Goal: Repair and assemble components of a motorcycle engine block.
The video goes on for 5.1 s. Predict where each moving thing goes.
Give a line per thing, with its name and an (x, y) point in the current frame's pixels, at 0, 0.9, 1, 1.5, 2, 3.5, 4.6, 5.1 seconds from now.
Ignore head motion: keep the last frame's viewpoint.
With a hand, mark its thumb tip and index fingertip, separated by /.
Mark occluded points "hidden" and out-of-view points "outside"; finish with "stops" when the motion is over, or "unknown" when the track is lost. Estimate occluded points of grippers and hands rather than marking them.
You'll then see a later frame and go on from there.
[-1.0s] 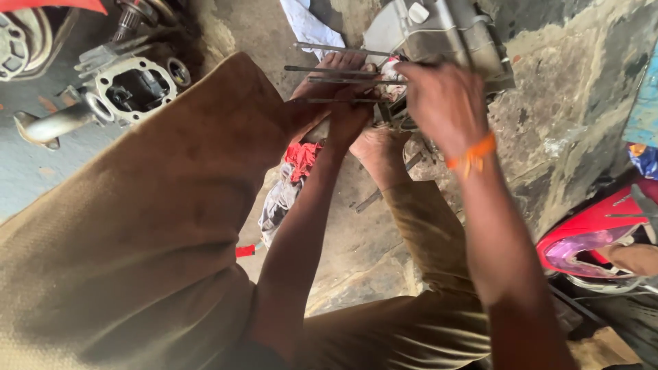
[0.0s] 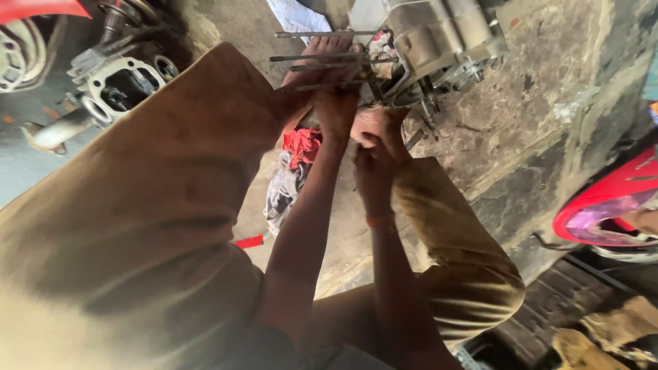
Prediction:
red rag: (301, 145) (361, 86) (364, 82) (369, 80) (377, 76) (368, 55) (449, 150) (449, 150)
stained grey-white cloth: (284, 193) (284, 193) (284, 193) (284, 193) (284, 193) (284, 193) (285, 172) (443, 229)
left hand: (360, 76)/(358, 66) (343, 75)/(338, 58) (347, 83)/(348, 67) (360, 75)/(360, 70) (365, 79)/(374, 67) (402, 100)/(408, 84) (375, 156)/(375, 159) (400, 194)/(401, 185)
right hand: (360, 149)/(359, 140) (358, 138)/(362, 134) (357, 141)/(357, 139) (355, 142)/(352, 146) (357, 137)/(355, 141) (330, 158)/(331, 159) (330, 143)/(331, 141) (508, 234)/(488, 232)

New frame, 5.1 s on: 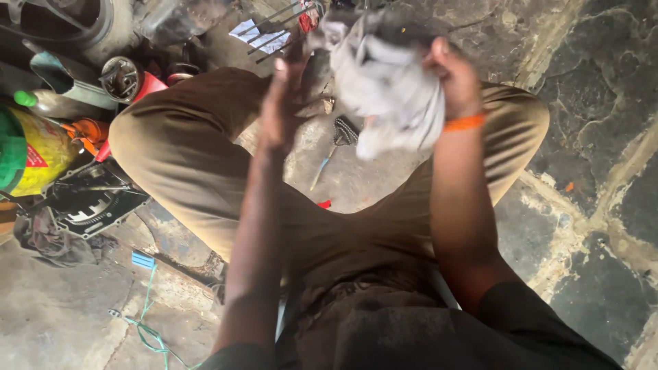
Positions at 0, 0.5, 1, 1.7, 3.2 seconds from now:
stained grey-white cloth: (386, 84) (317, 106) (326, 127) (426, 135) (235, 107)
left hand: (277, 66)/(306, 71) (287, 93)/(289, 103) (334, 156)/(334, 113) (377, 252)/(366, 152) (264, 116)/(244, 127)
right hand: (433, 43)/(418, 56) (348, 102)/(348, 96) (336, 127)/(326, 116) (361, 125)/(358, 90) (346, 188)/(327, 151)

